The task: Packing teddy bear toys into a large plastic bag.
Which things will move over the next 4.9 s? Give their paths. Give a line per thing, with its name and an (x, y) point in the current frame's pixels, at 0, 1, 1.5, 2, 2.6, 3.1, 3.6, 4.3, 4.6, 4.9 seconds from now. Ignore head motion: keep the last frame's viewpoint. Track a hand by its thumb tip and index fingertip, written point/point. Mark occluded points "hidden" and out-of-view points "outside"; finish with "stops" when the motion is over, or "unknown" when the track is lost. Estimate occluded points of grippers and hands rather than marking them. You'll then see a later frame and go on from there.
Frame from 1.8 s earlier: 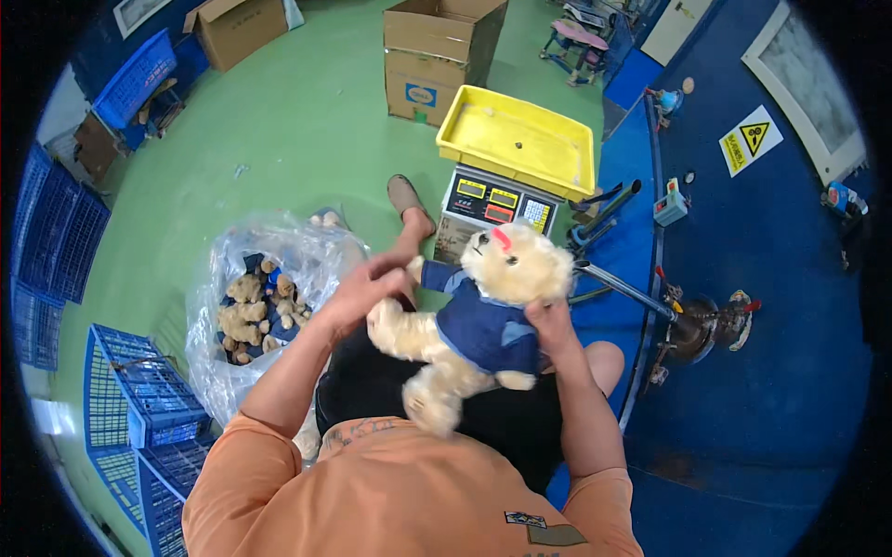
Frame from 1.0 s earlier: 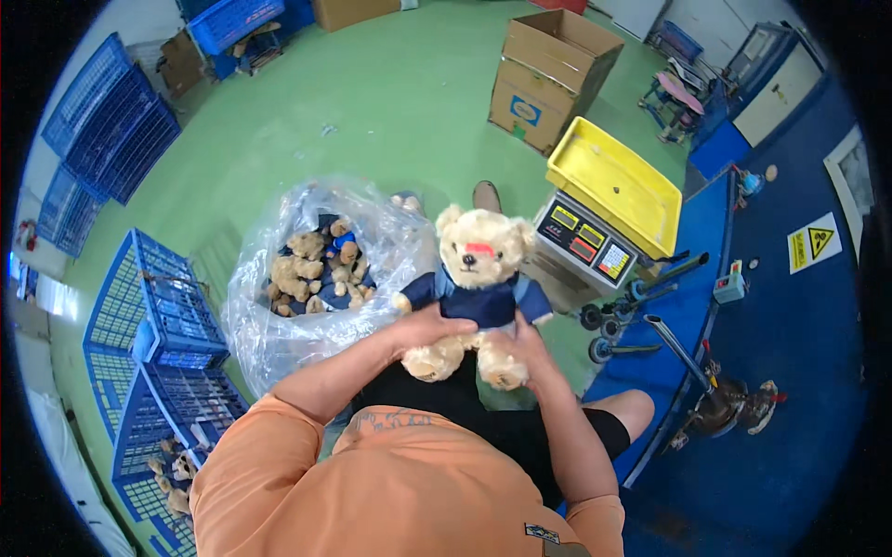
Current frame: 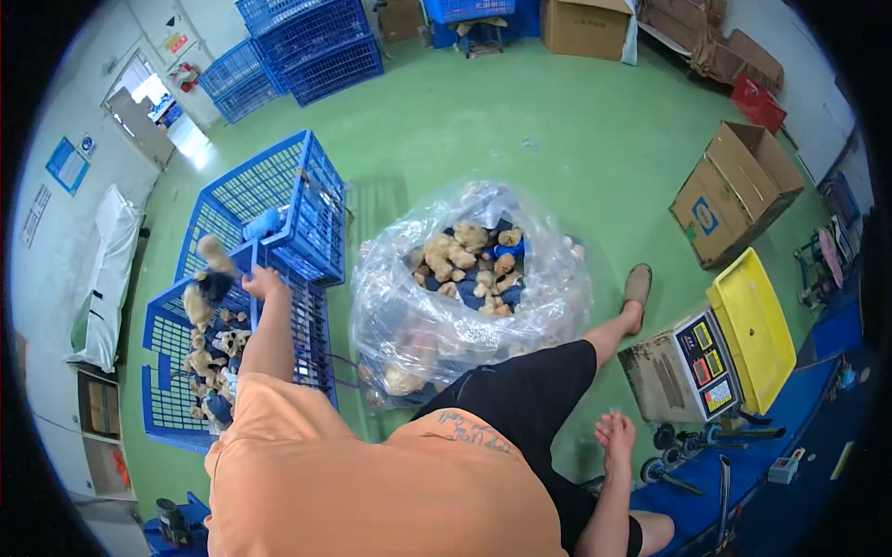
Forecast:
cream teddy bear with sunglasses and blue suit: hidden hidden hidden (449, 324) (583, 277) (649, 428) (703, 432) (704, 480) (707, 496) (724, 465)
left hand: (285, 252)/(280, 249) (492, 341)/(488, 342) (485, 331)/(486, 335) (485, 334)/(485, 329) (544, 245)/(556, 219) (667, 415)/(710, 418) (664, 383)/(664, 376) (703, 460)/(702, 451) (707, 475)/(705, 471) (725, 453)/(729, 445)
right hand: (613, 411)/(608, 410) (593, 470)/(587, 472) (587, 453)/(582, 453) (582, 445)/(578, 443) (609, 424)/(608, 417) (680, 435)/(675, 423) (701, 455)/(699, 445) (718, 525)/(716, 516) (723, 531)/(715, 528) (722, 517)/(714, 510)

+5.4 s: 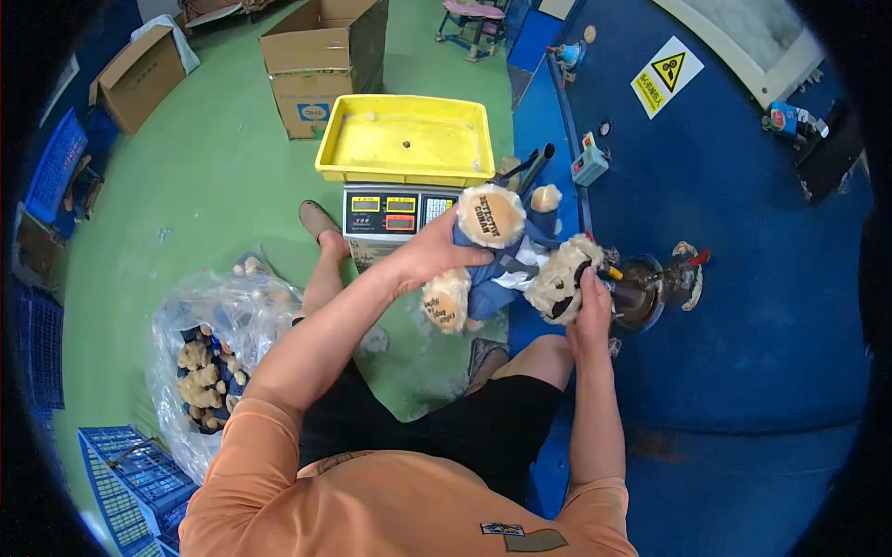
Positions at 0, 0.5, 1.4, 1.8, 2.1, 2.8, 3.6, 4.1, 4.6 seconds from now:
cream teddy bear with sunglasses and blue suit: (513, 265) (493, 277) (466, 265) (470, 268) (476, 265) (480, 269) (470, 268) (497, 272) (498, 268)
left hand: (488, 263)/(493, 221) (467, 281)/(460, 249) (441, 270)/(432, 264) (448, 272)/(434, 232) (478, 264)/(477, 235) (469, 262)/(476, 242) (473, 251)/(483, 234) (485, 264)/(487, 243) (489, 262)/(489, 244)
right hand: (590, 269)/(569, 262) (569, 269)/(554, 272) (547, 251)/(530, 254) (533, 251)/(522, 258) (519, 258)/(508, 264) (513, 257)/(507, 257) (512, 260)/(512, 250) (526, 264)/(529, 253) (532, 262)/(531, 254)

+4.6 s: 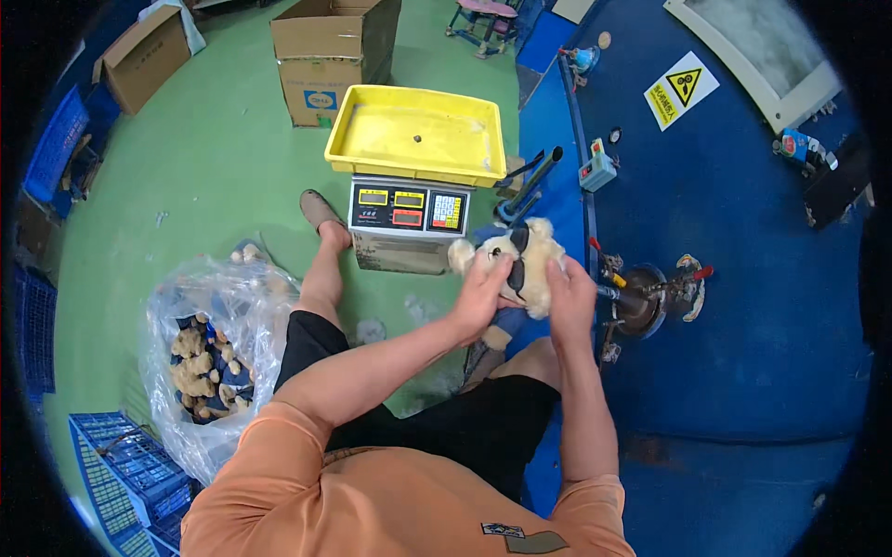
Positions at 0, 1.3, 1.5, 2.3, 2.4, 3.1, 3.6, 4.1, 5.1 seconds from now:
cream teddy bear with sunglasses and blue suit: (510, 273) (466, 257) (433, 268) (365, 298) (376, 307) (412, 341) (407, 356) (400, 395) (374, 384)
left hand: (503, 266)/(503, 248) (472, 247)/(481, 244) (439, 272)/(451, 259) (341, 292)/(364, 275) (349, 301)/(374, 285) (344, 347)/(363, 323) (390, 381)/(412, 357) (386, 397)/(402, 353) (374, 400)/(366, 358)
right hand: (544, 269)/(542, 261) (512, 270)/(508, 271) (476, 300)/(472, 294) (461, 330)/(464, 305) (435, 338)/(443, 309) (444, 318)/(440, 294) (430, 337)/(433, 312) (431, 403)/(413, 362) (402, 379)/(391, 318)

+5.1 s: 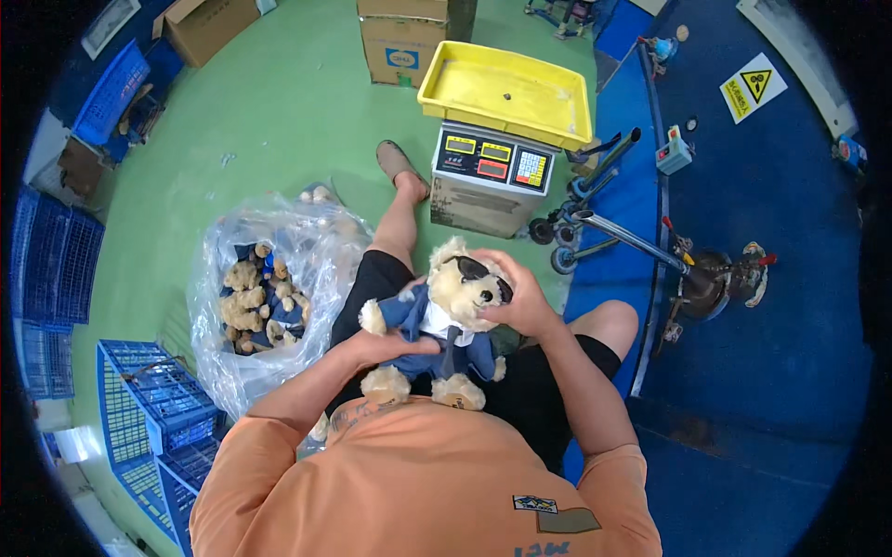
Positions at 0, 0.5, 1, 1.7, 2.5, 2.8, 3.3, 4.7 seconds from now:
cream teddy bear with sunglasses and blue suit: (443, 320) (423, 283) (246, 279) hidden hidden hidden hidden hidden
tan teddy bear in blue and white outfit: hidden hidden hidden hidden (322, 316) (304, 304) (247, 261) (485, 240)
left hand: (440, 338)/(438, 294) (415, 298)/(416, 283) (262, 300)/(262, 294) (224, 384)/(214, 386) (333, 310)/(329, 312) (279, 295)/(275, 299) (251, 276)/(237, 273) (477, 221)/(476, 219)
right hand: (474, 317)/(470, 255) (437, 312)/(430, 296) (411, 267)/(407, 260) (470, 295)/(471, 298) (521, 344)/(521, 343) (498, 334)/(497, 333) (404, 275)/(393, 273) (524, 286)/(519, 257)

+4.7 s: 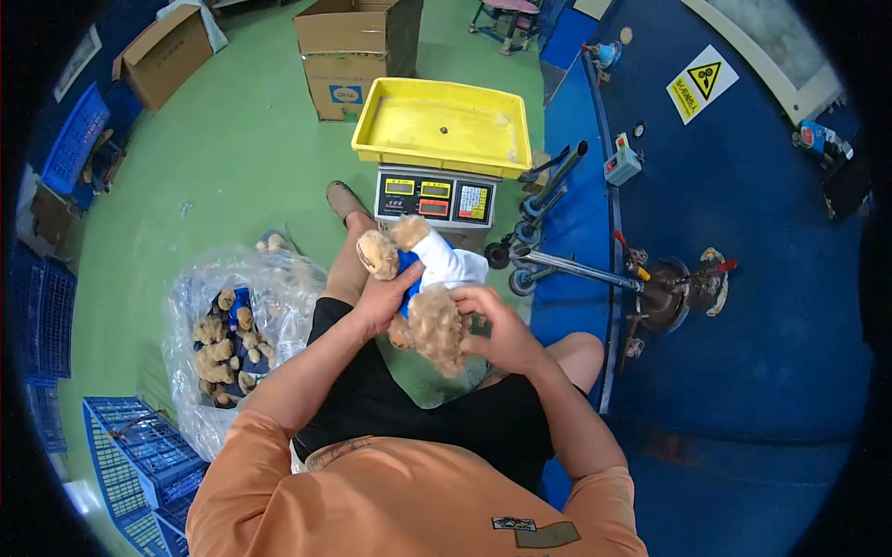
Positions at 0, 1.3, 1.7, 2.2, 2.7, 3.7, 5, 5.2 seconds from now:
tan teddy bear in blue and white outfit: (426, 287) (414, 280) (413, 278) (420, 267) (557, 267) (537, 247) (517, 255) (504, 261)
left hand: (419, 267)/(420, 262) (407, 267)/(416, 265) (399, 262)/(398, 255) (397, 244)/(398, 247) (533, 257)/(525, 235) (515, 239)/(513, 231) (495, 257)/(488, 242) (488, 255)/(481, 237)
right hand: (466, 332)/(460, 302) (426, 333)/(430, 311) (443, 320)/(443, 308) (483, 289)/(477, 262) (614, 287)/(621, 265) (600, 278)/(603, 263) (582, 256)/(580, 250) (580, 253)/(577, 248)

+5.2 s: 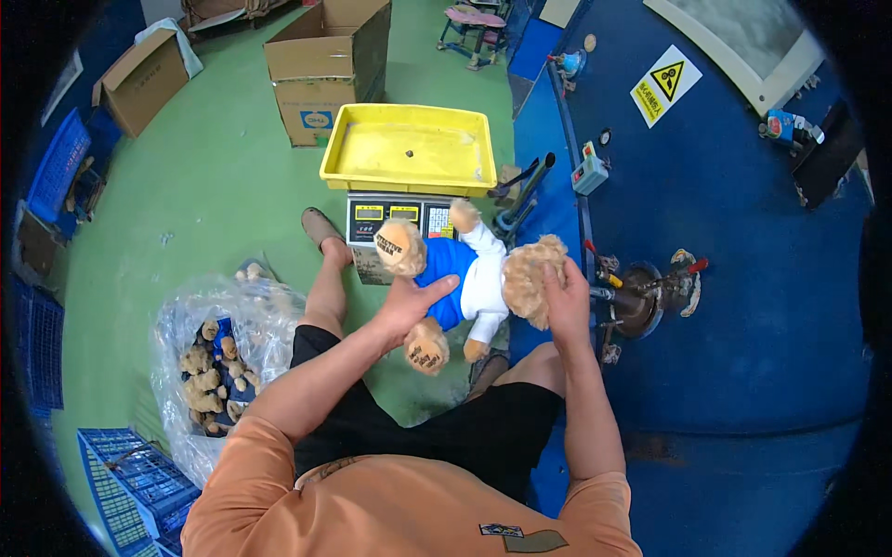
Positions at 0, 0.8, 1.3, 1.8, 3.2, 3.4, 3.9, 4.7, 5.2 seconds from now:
tan teddy bear in blue and white outfit: (471, 278) (476, 267) (472, 277) (479, 281) (499, 276) (474, 275) (497, 275) (476, 266) (392, 303)
left hand: (455, 275)/(448, 257) (482, 299)/(476, 252) (460, 246)/(468, 238) (461, 261)/(474, 252) (493, 260)/(497, 241) (470, 284)/(465, 259) (498, 267)/(504, 255) (465, 245)/(485, 245) (377, 290)/(403, 286)
right hand: (547, 265)/(544, 260) (520, 270)/(532, 262) (513, 269)/(513, 251) (511, 267)/(512, 257) (546, 271)/(543, 270) (522, 271)/(522, 269) (549, 273)/(546, 271) (515, 274)/(516, 267) (412, 350)/(416, 330)

